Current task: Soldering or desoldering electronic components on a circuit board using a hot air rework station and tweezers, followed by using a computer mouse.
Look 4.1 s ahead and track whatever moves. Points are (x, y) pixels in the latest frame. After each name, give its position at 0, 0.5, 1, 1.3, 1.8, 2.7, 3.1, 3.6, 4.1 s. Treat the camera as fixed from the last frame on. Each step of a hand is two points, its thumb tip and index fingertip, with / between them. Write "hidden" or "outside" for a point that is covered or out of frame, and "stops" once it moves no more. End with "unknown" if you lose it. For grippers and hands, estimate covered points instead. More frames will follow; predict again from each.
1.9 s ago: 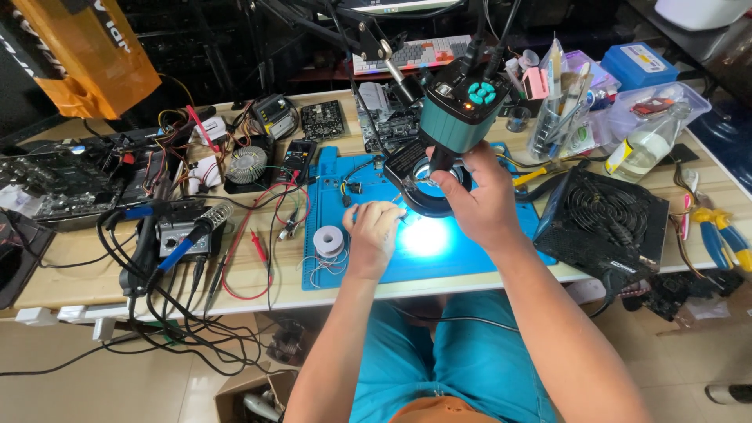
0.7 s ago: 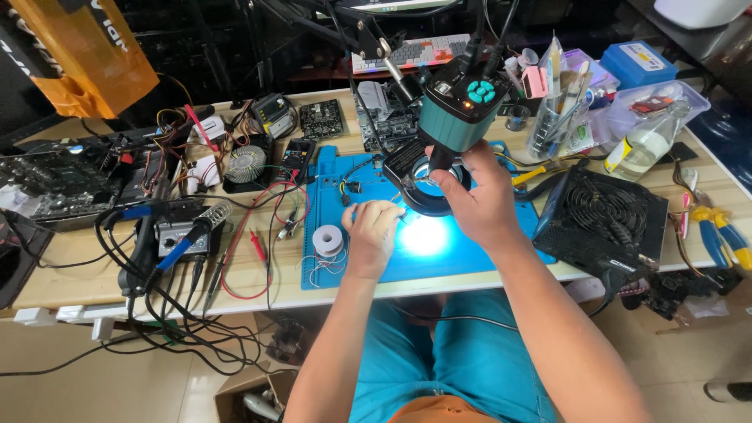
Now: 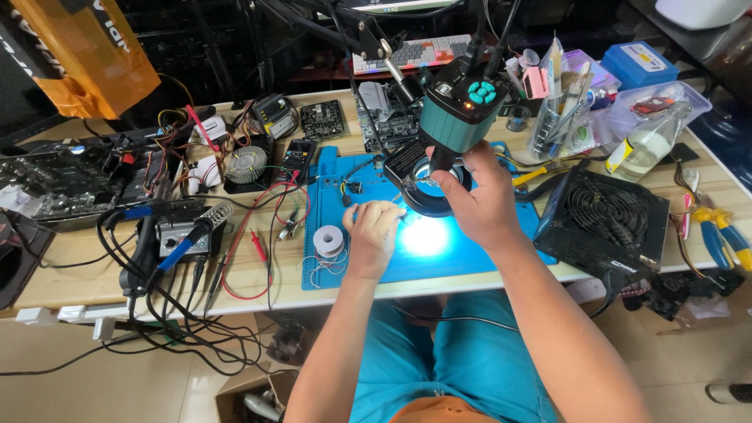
teal digital microscope with ring light: (454, 127) (453, 128) (453, 128) (453, 128) (453, 128) (454, 128) (454, 128) (414, 123) (305, 211)
right hand: (435, 170)/(436, 149) (436, 169)/(436, 148) (436, 170)/(437, 147) (436, 170)/(436, 147) (436, 169)/(437, 147) (436, 171)/(437, 147) (435, 170)/(436, 148) (405, 169)/(411, 149) (346, 217)/(347, 180)

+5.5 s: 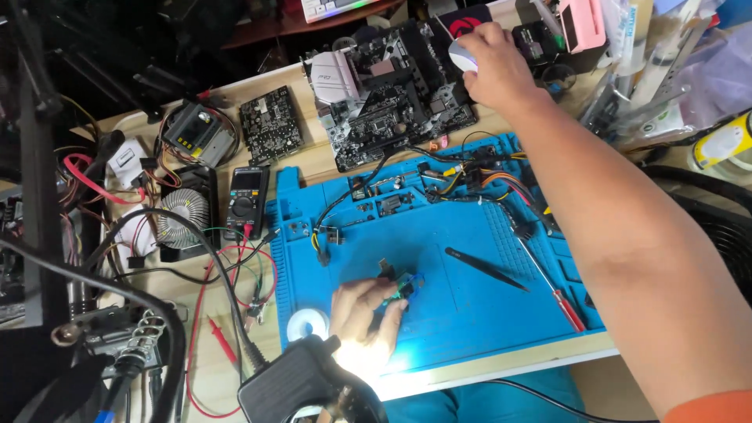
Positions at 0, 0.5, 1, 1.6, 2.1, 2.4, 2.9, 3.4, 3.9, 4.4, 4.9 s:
white RGB computer mouse: (469, 54) (466, 61) (461, 53) (480, 55) (480, 55) (480, 55) (467, 49) (453, 53) stops
black motherboard with silver heatsink: (389, 96) (389, 96) (389, 96) (376, 98) (374, 96) (359, 103) stops
right hand: (467, 74)/(460, 39) (448, 86)/(469, 35) (453, 62)/(461, 39) (412, 84)/(434, 100) (419, 84)/(432, 78) (409, 84)/(418, 80) (454, 68)/(470, 25) (442, 73)/(450, 30) (451, 66)/(450, 32) stops

